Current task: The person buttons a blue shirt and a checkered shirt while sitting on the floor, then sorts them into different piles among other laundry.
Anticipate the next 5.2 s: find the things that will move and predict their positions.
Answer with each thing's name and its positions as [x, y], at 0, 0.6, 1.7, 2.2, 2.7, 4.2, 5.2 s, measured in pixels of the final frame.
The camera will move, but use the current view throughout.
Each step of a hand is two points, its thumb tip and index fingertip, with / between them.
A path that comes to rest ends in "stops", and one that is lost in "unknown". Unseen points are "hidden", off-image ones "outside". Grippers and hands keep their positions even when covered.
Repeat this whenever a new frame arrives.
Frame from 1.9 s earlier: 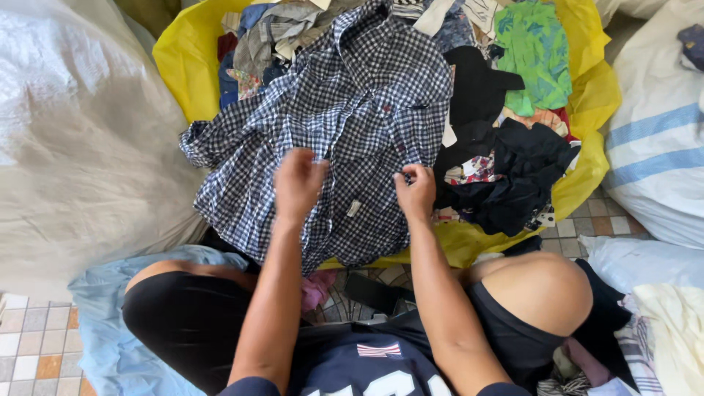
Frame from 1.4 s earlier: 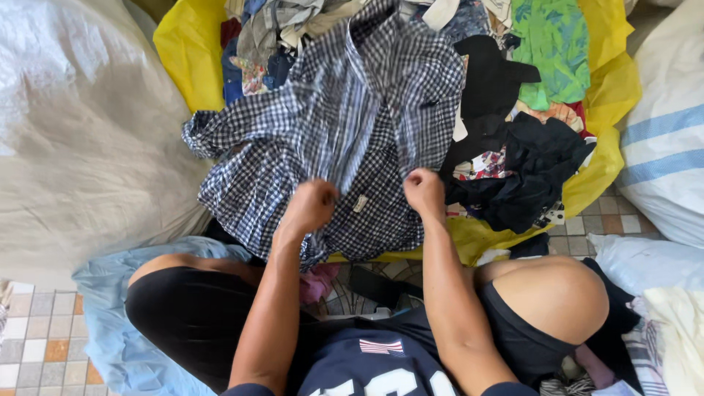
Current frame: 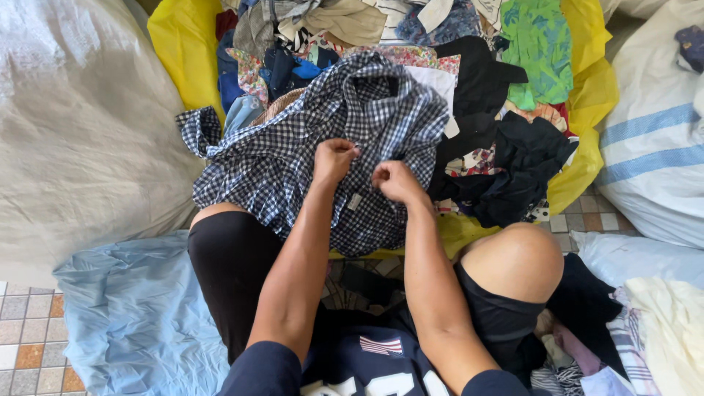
left hand: [366, 153]/[364, 148] [357, 183]/[355, 177] [368, 181]/[366, 176] [361, 176]/[362, 172] [363, 171]/[359, 163] [360, 187]/[361, 176] [358, 182]/[364, 173]
right hand: [368, 191]/[369, 184] [373, 192]/[374, 187] [368, 190]/[363, 186] [366, 188]/[362, 182] [363, 184]/[359, 179] [362, 187]/[362, 179] [358, 183]/[356, 177]

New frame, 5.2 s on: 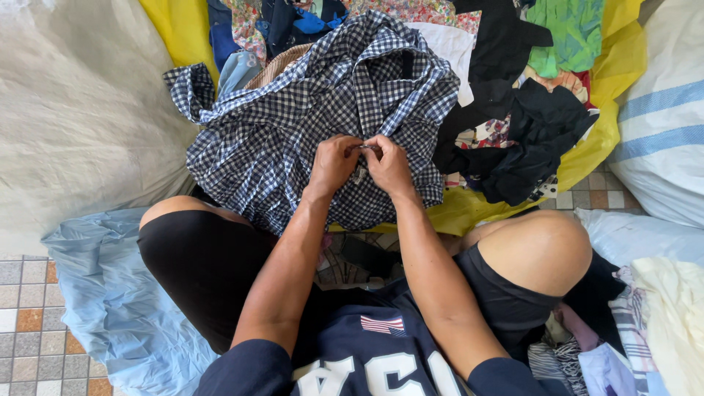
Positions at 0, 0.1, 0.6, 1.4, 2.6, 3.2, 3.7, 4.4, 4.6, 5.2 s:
navy and white checkered shirt: [327, 122] [326, 123] [326, 120] [353, 60] [341, 40] [327, 38] stops
left hand: [364, 151]/[370, 142] [362, 149]/[369, 141] [353, 141]/[356, 145] outside [347, 38]/[341, 26] [368, 22]/[359, 23] [365, 24]/[363, 17] [371, 32]/[362, 25] [370, 34]/[362, 25] [372, 40]/[371, 29]
right hand: [363, 153]/[361, 146] [361, 153]/[360, 147] [359, 145]/[355, 137] outside [364, 35]/[366, 34] [358, 43]/[354, 37] [359, 42]/[354, 35] [356, 39]/[352, 26] [355, 38]/[352, 25] [366, 40]/outside

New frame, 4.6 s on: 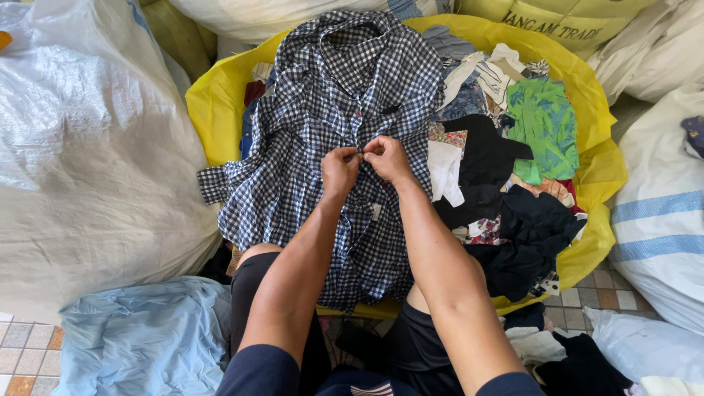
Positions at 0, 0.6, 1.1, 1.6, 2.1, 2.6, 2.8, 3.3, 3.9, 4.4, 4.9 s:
left hand: [369, 150]/[364, 142] [370, 156]/[370, 147] [354, 151]/[360, 147] [362, 171]/[344, 148] [363, 251]/[357, 252] [363, 234]/[358, 239] [345, 254]/[340, 261] [359, 206]/[358, 203] [371, 187]/[370, 187] [377, 187]/[372, 189] [378, 190]/[373, 185]
right hand: [356, 154]/[354, 144] [364, 157]/[354, 114] [357, 155]/[343, 140] [365, 161]/[359, 129] [362, 200]/[365, 187] [369, 194]/[369, 191] [371, 192]/[368, 192] [371, 196]/[366, 192] [364, 201]/[360, 197] [367, 199]/[362, 194] [365, 197]/[363, 183]

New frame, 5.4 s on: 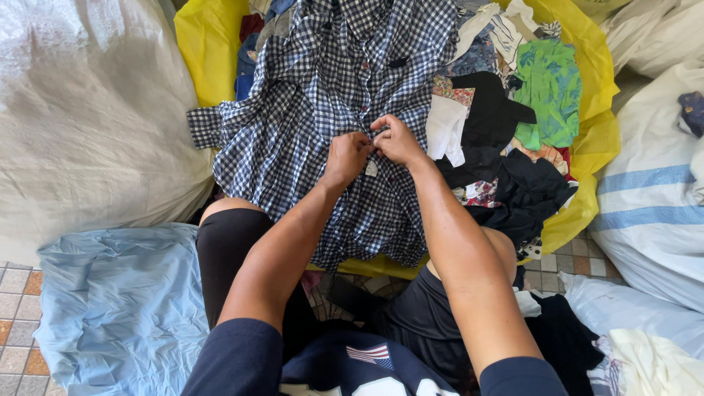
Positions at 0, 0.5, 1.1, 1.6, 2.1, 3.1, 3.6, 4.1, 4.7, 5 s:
navy and white checkered shirt: [333, 113] [334, 114] [335, 115] [333, 123] [334, 124] [333, 127] stops
left hand: [380, 148]/[378, 141] [369, 138]/[374, 140] [372, 157]/[361, 139] [374, 186]/[359, 184] [369, 184]/[364, 184] [371, 182]/[366, 176] [373, 184]/[372, 177] [376, 188]/[374, 179] [368, 188]/[375, 180] [361, 182]/[370, 178]
right hand: [369, 144]/[362, 124] [369, 140]/[358, 105] [372, 148]/[370, 122] [381, 185]/[382, 177] [375, 190]/[378, 187] [369, 193]/[365, 186] [368, 185]/[368, 177] [367, 183]/[372, 174] [369, 190]/[356, 176] [362, 190]/[362, 183]

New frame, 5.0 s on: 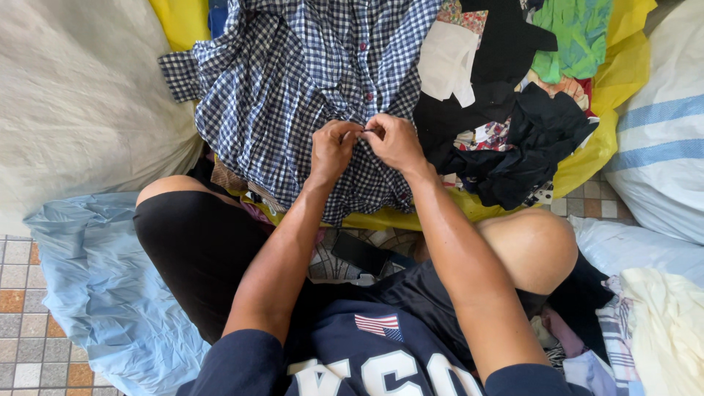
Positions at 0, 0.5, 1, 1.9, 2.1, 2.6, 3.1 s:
left hand: [358, 129]/[368, 125] [357, 138]/[357, 138] [351, 184]/[346, 182] [374, 191]/[367, 180] [373, 181]/[370, 174] [366, 164]/[362, 171] [372, 165]/[370, 169]
right hand: [360, 138]/[359, 131] [356, 138]/[358, 132] [386, 175]/[382, 172] [379, 184]/[376, 181] [378, 183]/[374, 180] [371, 184]/[367, 178] [365, 178]/[368, 170]

